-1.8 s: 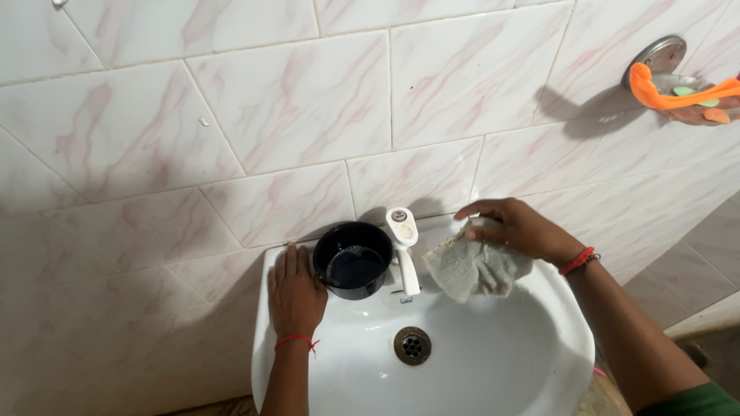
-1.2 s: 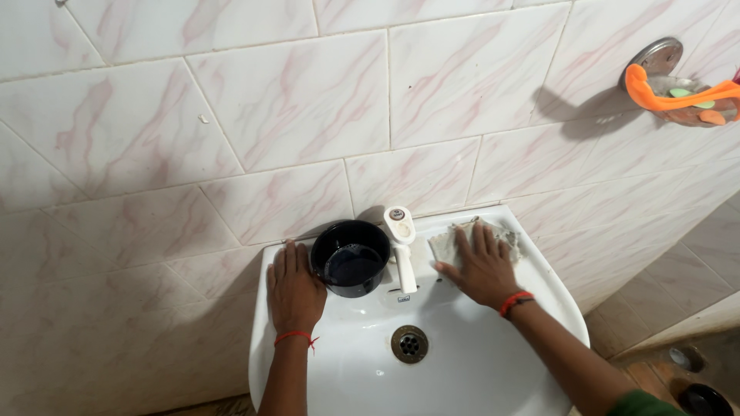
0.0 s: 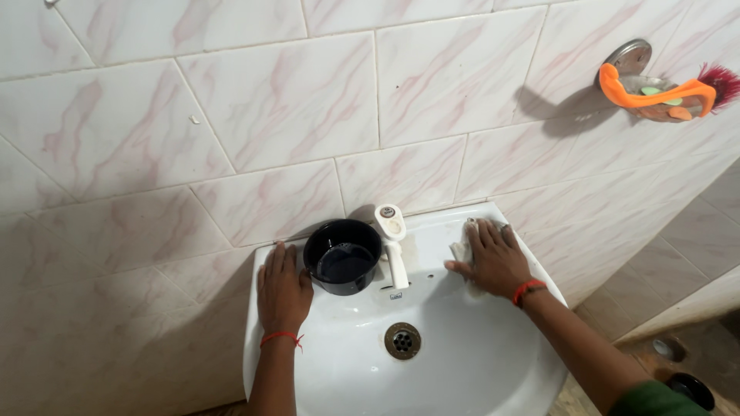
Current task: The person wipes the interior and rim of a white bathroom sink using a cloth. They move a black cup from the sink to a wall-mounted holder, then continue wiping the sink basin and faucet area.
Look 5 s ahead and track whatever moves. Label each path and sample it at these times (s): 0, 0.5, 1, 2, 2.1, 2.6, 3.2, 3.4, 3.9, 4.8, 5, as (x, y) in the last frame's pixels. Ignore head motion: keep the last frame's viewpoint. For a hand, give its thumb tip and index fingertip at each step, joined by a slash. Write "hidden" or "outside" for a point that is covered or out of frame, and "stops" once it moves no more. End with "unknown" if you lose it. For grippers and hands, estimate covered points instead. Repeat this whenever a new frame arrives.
grey cleaning cloth: (472, 251) (539, 237) (489, 237) (486, 235) (488, 239) (523, 307) (516, 361) (526, 359) (523, 358) (524, 311) (537, 321)
left hand: (304, 271)/(292, 247) (304, 271)/(291, 246) (302, 274)/(290, 247) (306, 270)/(291, 244) (306, 269)/(292, 244) (314, 336)/(293, 295) (317, 358)/(281, 312) stops
right hand: (453, 266)/(474, 226) (561, 242)/(544, 223) (491, 234)/(487, 212) (490, 237)/(479, 215) (494, 240)/(481, 216) (521, 317)/(513, 270) (522, 371)/(502, 358) (534, 358)/(505, 360) (521, 373)/(499, 320) (530, 313)/(535, 279) (538, 305)/(531, 292)

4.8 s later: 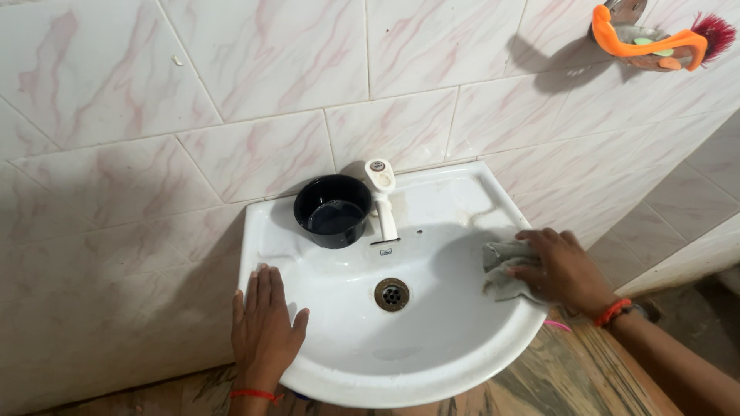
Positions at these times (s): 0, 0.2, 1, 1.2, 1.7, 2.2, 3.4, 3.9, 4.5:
grey cleaning cloth: (509, 270) (521, 279) (501, 305) (508, 284) (512, 258) (510, 261) (469, 272) (416, 360) (414, 278)
left hand: (303, 310)/(269, 268) (303, 312)/(269, 269) (304, 312)/(272, 267) (303, 312)/(270, 268) (302, 310)/(269, 267) (303, 310)/(271, 268) (312, 296)/(271, 258) (311, 289)/(276, 258) (328, 244)/(310, 238)
right hand: (515, 272)/(520, 241) (522, 264)/(517, 252) (495, 289)/(485, 284) (472, 326)/(470, 315) (478, 313)/(475, 296) (496, 313)/(491, 307) (450, 325)/(445, 287) (419, 379)/(401, 361) (432, 248)/(418, 253)

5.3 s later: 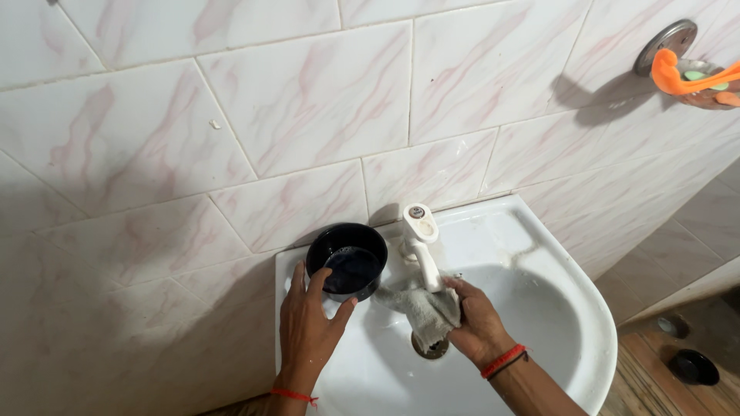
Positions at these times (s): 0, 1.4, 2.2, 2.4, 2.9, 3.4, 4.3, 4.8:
grey cleaning cloth: (428, 313) (470, 367) (470, 367) (470, 367) (470, 367) (470, 367) (470, 367) (454, 359)
black plastic cup: (347, 261) (733, 125) outside outside outside outside (732, 55) (732, 55)
left hand: (352, 296)/(325, 271) (688, 228)/(605, 127) (565, 269)/(528, 200) (554, 272)/(518, 207) (532, 275)/(502, 216) (529, 282)/(501, 222) (453, 233)/(437, 201) (451, 230)/(437, 219)
right hand: (450, 279)/(433, 280) outside outside (721, 98)/outside (727, 110)/outside (705, 120)/outside (507, 275)/(490, 272) (445, 355)/(437, 344)

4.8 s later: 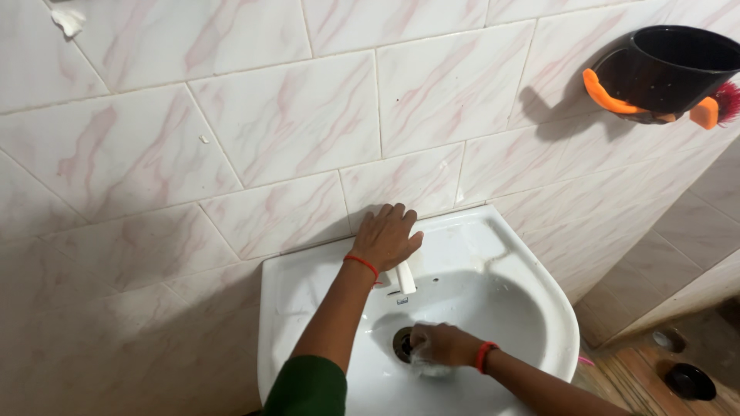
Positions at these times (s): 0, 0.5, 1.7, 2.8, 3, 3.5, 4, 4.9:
grey cleaning cloth: (425, 356) (410, 314) (415, 309) (432, 245) (446, 240) (433, 245) (457, 224) (440, 249)
left hand: (419, 235)/(408, 225) (415, 227)/(406, 229) (421, 230)/(408, 223) (369, 300)/(345, 262) (366, 304)/(344, 260) (366, 299)/(342, 260) stops
right hand: (423, 356)/(416, 347) (435, 302)/(415, 300) (436, 294)/(424, 289) (423, 287)/(424, 246) (417, 286)/(432, 235) (440, 304)/(417, 241) (454, 286)/(443, 231) (477, 235)/(475, 221)

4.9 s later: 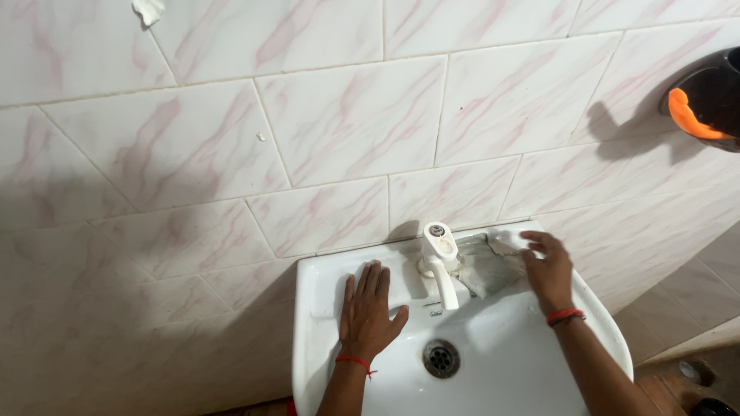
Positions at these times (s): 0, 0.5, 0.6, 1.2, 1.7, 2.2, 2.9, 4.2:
grey cleaning cloth: (488, 266) (480, 262) (477, 259) (509, 268) (517, 277) (515, 275) (516, 272) (502, 262)
right hand: (523, 252)/(522, 238) (481, 285)/(478, 262) (493, 272)/(493, 253) (520, 251)/(514, 241) (533, 250)/(544, 248) (530, 268)/(549, 250) (529, 249)/(532, 244) (523, 224)/(521, 219)

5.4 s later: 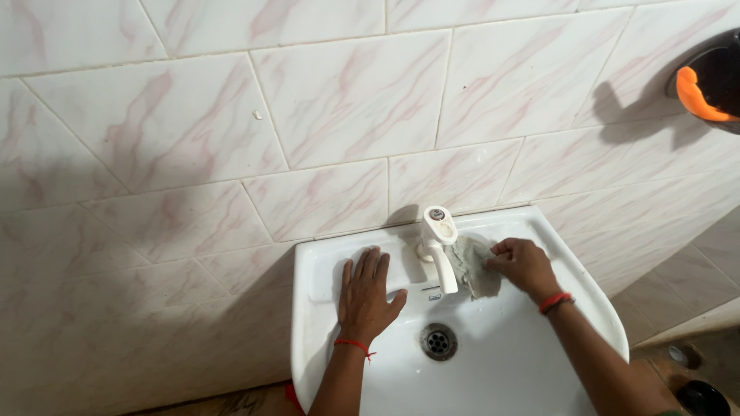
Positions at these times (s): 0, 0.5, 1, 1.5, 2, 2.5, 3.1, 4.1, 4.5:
grey cleaning cloth: (475, 265) (484, 228) (513, 234) (484, 241) (472, 249) (490, 258) (508, 231) (483, 251) (490, 240)
right hand: (487, 259)/(497, 251) (481, 251)/(480, 235) (464, 283)/(489, 233) (479, 299)/(472, 233) (463, 297)/(453, 249) (498, 277)/(501, 253) (478, 253)/(486, 230) (463, 308)/(466, 246) (472, 259)/(476, 230)

